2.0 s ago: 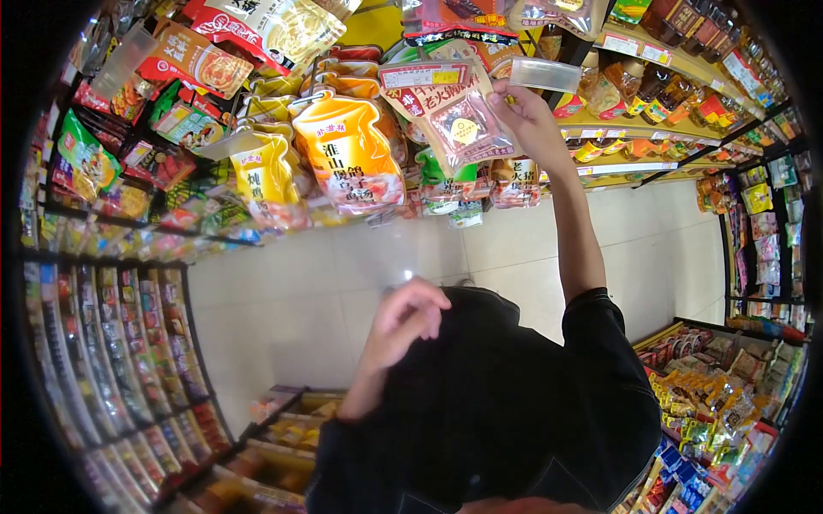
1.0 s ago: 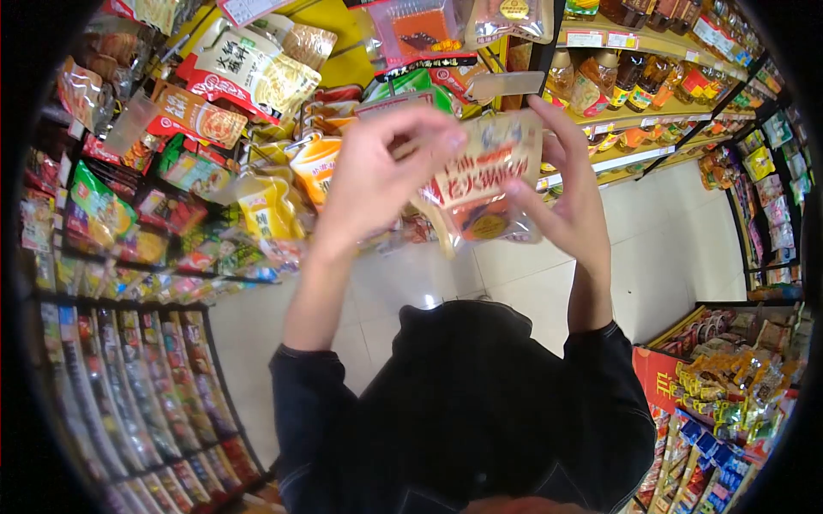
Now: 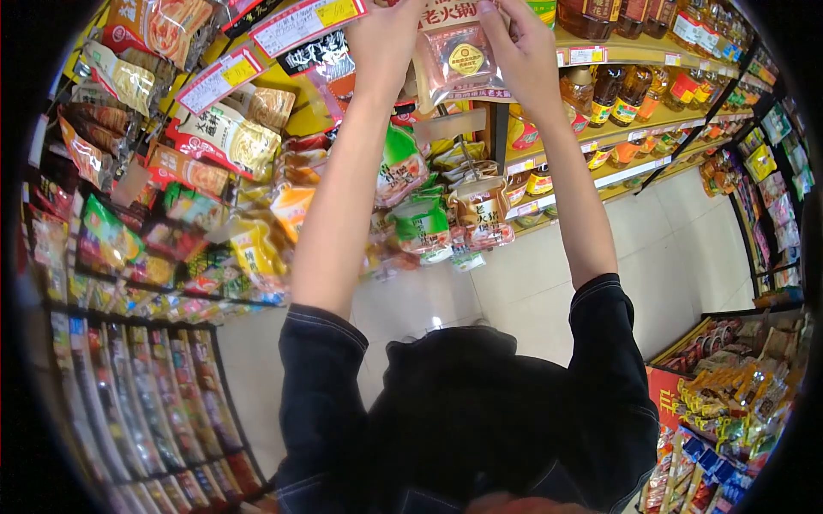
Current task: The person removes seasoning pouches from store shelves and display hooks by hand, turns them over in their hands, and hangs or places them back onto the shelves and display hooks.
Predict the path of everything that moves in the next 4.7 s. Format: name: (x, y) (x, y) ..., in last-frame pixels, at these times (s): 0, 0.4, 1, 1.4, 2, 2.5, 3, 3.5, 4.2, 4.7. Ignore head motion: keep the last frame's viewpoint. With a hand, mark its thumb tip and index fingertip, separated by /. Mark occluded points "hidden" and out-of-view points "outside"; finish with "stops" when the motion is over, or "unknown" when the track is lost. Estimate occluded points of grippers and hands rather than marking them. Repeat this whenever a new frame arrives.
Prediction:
beige hot pot base pouch: (460, 41) (455, 45) (446, 51) stops
orange-red dipping sauce pouch: hidden hidden hidden (441, 126) (446, 193) (296, 289) (169, 212) (175, 197) (184, 183) (184, 183)
left hand: outside (462, 39)/outside (416, 333)/(421, 322) (399, 338)/(402, 330) (354, 292)/(354, 283) (297, 272)/(287, 254) (157, 198)/(151, 186) (151, 181)/(145, 173) (193, 242)/(172, 229) (355, 361)/(359, 359)
right hand: (485, 8)/outside (483, 7)/outside (472, 129)/(474, 120) (455, 103)/(457, 87) (460, 159)/(461, 149) (310, 270)/(305, 259) (166, 196)/(152, 189) (157, 178)/(154, 170) (274, 253)/(263, 248) (421, 185)/(445, 166)

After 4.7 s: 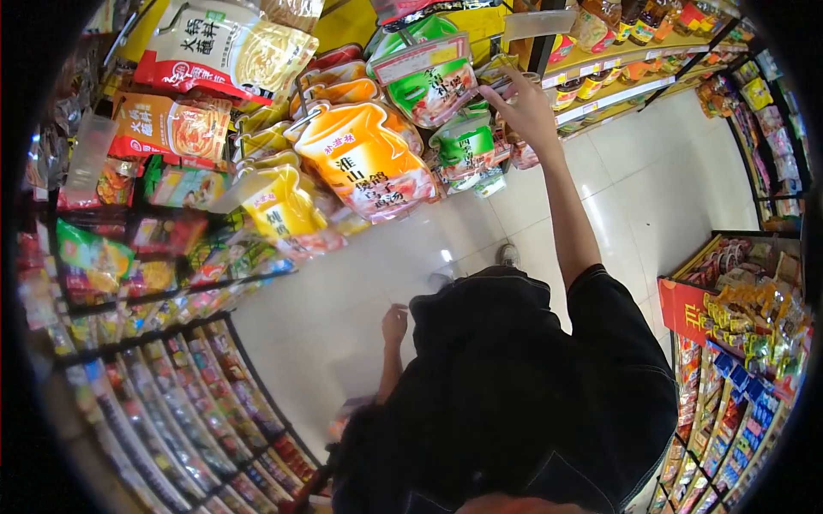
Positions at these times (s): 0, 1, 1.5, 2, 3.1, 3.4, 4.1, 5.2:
orange soup seasoning pouch: (365, 157) (365, 157) (365, 157) (365, 157) (481, 230) (534, 165) (540, 66) (499, 48)
left hand: (402, 313)/(405, 310) (451, 313)/(444, 314) (436, 326)/(435, 326) (419, 320)/(416, 319) (400, 248)/(386, 229) (511, 121)/(504, 118) (528, 30)/(519, 24) (525, 118)/(519, 85)
right hand: (485, 95)/(504, 75) (532, 69)/(512, 63) (441, 178)/(437, 157) (423, 179)/(431, 136) (518, 234)/(511, 218) (565, 182)/(559, 153) (550, 38)/(538, 33) outside

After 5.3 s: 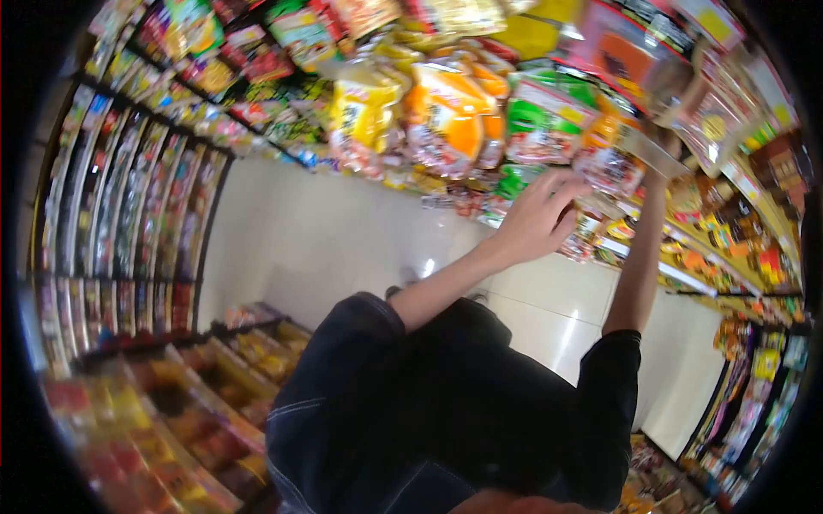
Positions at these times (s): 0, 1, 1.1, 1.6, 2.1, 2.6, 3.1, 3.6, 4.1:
yellow chicken soup seasoning pouch: (364, 120) (380, 197) (403, 235) (537, 221) (547, 163) (548, 147) (544, 152) (544, 143) (554, 134)
left hand: (567, 210)/(583, 187) (375, 250)/(353, 189) (396, 281)/(386, 221) (489, 209)/(487, 172) (531, 133)/(521, 123) (531, 146)/(521, 104) (484, 220)/(487, 180) (471, 236)/(476, 210) (447, 239)/(453, 223)
right hand: (655, 120)/(656, 109) (534, 248)/(544, 234) (494, 251)/(507, 224) (552, 170)/(547, 167) (559, 124)/(566, 110) (565, 122)/(572, 99) (563, 118)/(568, 101) (564, 101)/(572, 94) (582, 94)/(593, 94)

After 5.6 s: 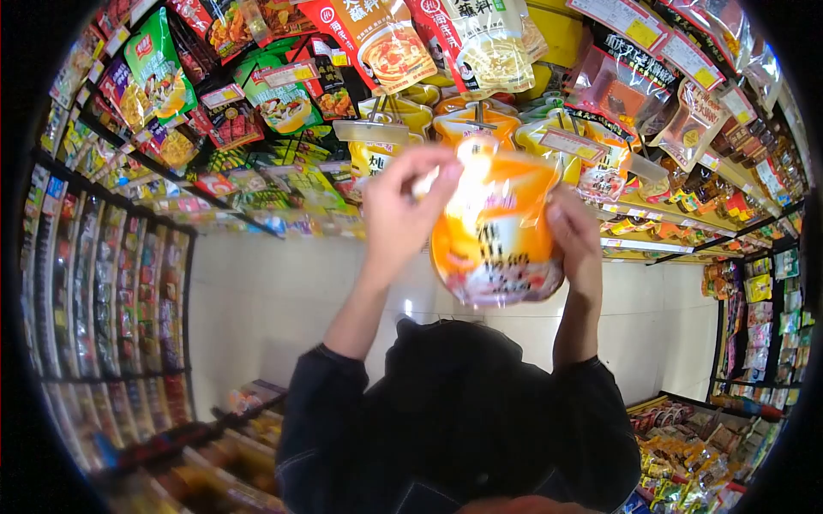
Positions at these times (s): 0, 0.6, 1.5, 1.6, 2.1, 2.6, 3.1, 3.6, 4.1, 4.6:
beige hot pot base pouch: (691, 126) (691, 126) (691, 126) (691, 126) (710, 168) (550, 276) (489, 194) (384, 201) (381, 178) (380, 174)
orange soup seasoning pouch: (496, 226) (503, 71) (502, 77) (505, 74) (492, 86) stops
left hand: (456, 174)/(447, 156) outside (509, 17)/outside (520, 32)/outside (531, 172)/(543, 138) (545, 257)/(543, 239) (481, 157)/(476, 150) (373, 154)/(372, 147) (366, 132)/(362, 120) (364, 129)/(362, 116)
right hand: (551, 202)/(535, 201) (559, 54)/(545, 56) (710, 157)/(724, 153) (727, 151)/(735, 147) (739, 158)/(731, 144) (576, 257)/(571, 251) (520, 181)/(516, 181) (398, 172)/(399, 177) (397, 146)/(401, 147) (399, 143)/(402, 134)

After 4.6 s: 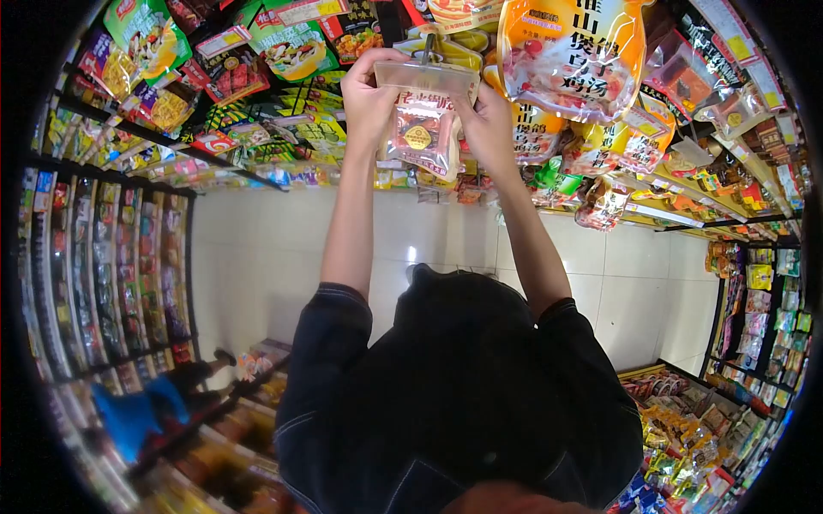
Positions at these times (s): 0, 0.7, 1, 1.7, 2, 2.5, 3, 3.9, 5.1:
beige hot pot base pouch: (422, 125) (419, 117) (431, 110) (426, 116) stops
yellow chicken soup seasoning pouch: (595, 146) (595, 146) (595, 146) (595, 146) (595, 146) (595, 146) (615, 148) (508, 36) (454, 6)
left hand: (408, 74)/(406, 58) (420, 61)/(405, 51) (410, 72)/(399, 52) (433, 137)/(410, 101) (441, 224)/(442, 217) (400, 338)/(405, 339) (436, 271)/(437, 267) outside outside
right hand: (450, 92)/(450, 82) (450, 86)/(455, 76) (454, 84)/(461, 72) (617, 205)/(624, 195) (619, 221)/(621, 219) (597, 172)/(648, 147) (604, 179)/(645, 144) (517, 126)/(560, 10) (441, 123)/(494, 37)

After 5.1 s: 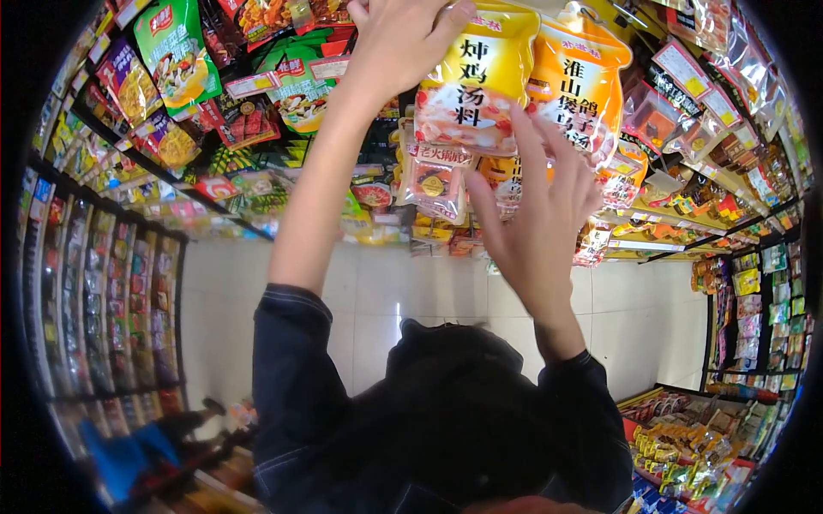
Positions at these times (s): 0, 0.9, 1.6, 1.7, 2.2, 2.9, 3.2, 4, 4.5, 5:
left hand: (469, 13)/outside (325, 330)/(328, 326) (229, 272)/(232, 268) (221, 264)/(223, 261) (205, 271)/(207, 271) (202, 286)/(204, 287) (199, 275)/(202, 278) (58, 238)/(59, 238) (55, 228)/(56, 236) (67, 213)/(68, 228)
right hand: (476, 177)/(519, 113) (321, 296)/(314, 293) (214, 209)/(213, 207) (214, 199)/(212, 194) (234, 214)/(236, 210) (209, 226)/(211, 221) (211, 212)/(212, 207) (210, 204)/(212, 202) (217, 217)/(218, 214) (212, 213)/(214, 211)

